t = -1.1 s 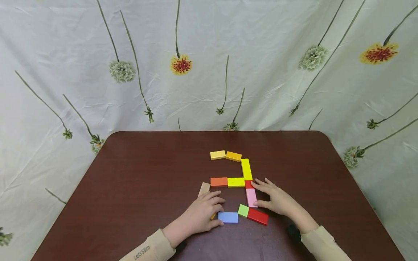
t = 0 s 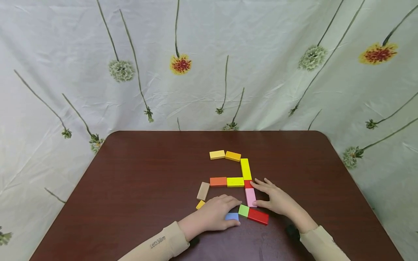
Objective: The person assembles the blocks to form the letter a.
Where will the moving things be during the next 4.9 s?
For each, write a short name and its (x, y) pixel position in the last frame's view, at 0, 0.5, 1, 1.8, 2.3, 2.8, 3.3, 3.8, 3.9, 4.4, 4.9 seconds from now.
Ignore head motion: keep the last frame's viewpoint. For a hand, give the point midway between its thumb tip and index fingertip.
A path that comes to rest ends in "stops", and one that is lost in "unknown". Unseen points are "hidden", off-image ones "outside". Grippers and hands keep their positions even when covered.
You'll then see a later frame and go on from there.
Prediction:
left hand: (232, 213) (235, 216) (235, 214) (235, 212) (234, 209) (223, 219) (224, 219) (224, 219) (225, 219) (209, 210) (198, 209)

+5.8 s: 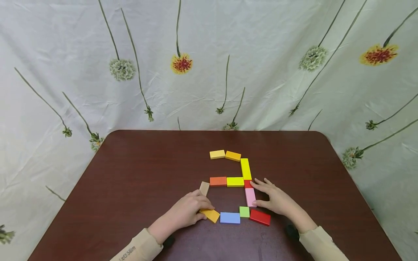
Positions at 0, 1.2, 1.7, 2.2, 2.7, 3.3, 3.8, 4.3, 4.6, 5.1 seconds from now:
left hand: (202, 212) (195, 189) (195, 191) (196, 191) (198, 183) (207, 178) (208, 180) (208, 178) (203, 176) (196, 187)

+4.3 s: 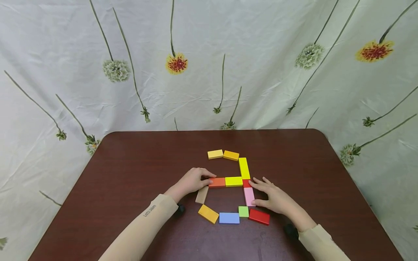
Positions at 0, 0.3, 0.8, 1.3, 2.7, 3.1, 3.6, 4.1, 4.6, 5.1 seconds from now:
left hand: (206, 179) (201, 177) (194, 188) (196, 196) stops

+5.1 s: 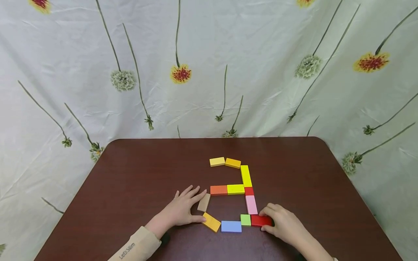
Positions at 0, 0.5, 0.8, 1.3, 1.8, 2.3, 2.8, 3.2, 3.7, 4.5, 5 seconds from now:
right hand: (253, 222) (252, 221) (251, 216) (249, 185) (231, 166) (222, 160) (222, 163) (220, 161) (210, 159) (208, 161) (207, 163)

